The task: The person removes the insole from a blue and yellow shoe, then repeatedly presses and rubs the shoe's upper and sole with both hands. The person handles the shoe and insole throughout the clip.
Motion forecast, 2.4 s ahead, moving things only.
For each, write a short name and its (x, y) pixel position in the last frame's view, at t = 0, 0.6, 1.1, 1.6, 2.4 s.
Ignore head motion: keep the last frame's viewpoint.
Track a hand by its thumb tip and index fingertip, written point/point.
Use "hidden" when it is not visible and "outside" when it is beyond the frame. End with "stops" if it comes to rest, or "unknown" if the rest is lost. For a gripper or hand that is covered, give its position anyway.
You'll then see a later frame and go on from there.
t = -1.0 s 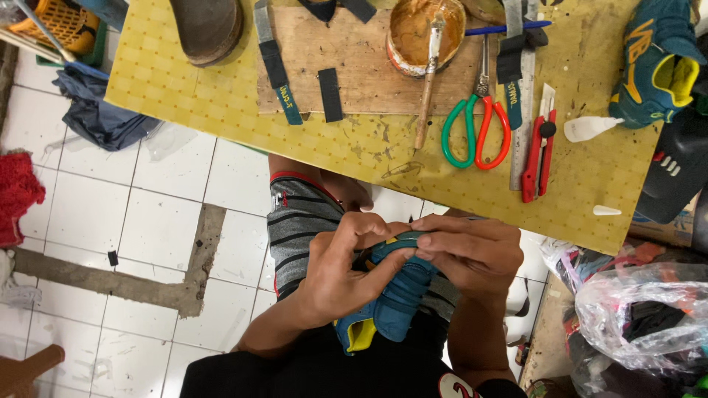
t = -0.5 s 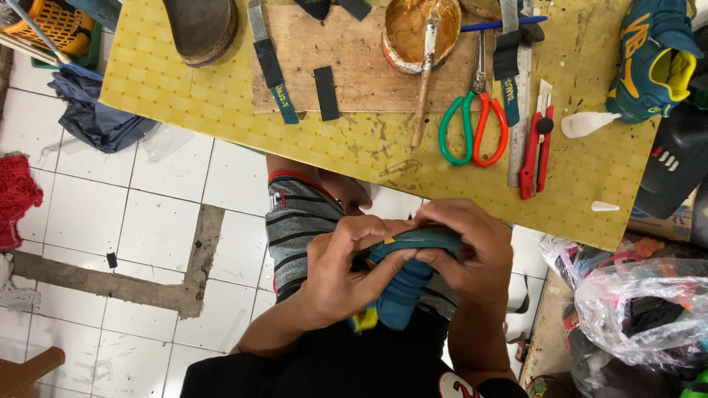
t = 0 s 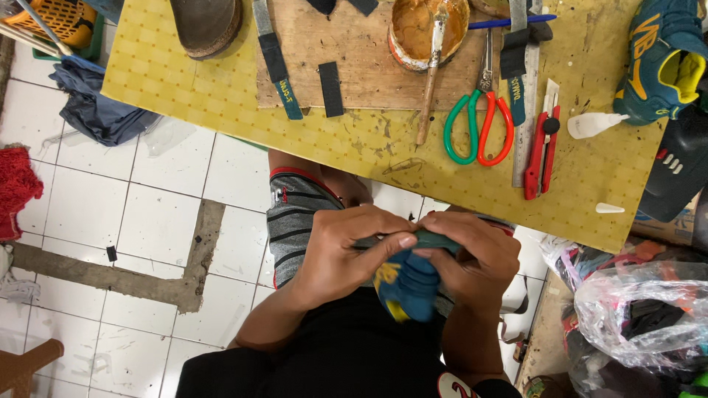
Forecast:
blue and yellow shoe: (410, 276) (422, 279) (424, 283) (446, 295) (461, 238)
left hand: (414, 240)/(419, 235) (415, 244)/(419, 234) (416, 245)/(421, 238) (435, 254)/(443, 242) (434, 163)/(438, 176)
right hand: (408, 249)/(424, 227) (418, 247)/(432, 225) (422, 250)/(437, 227) (443, 255)/(460, 234) (480, 189)/(492, 172)

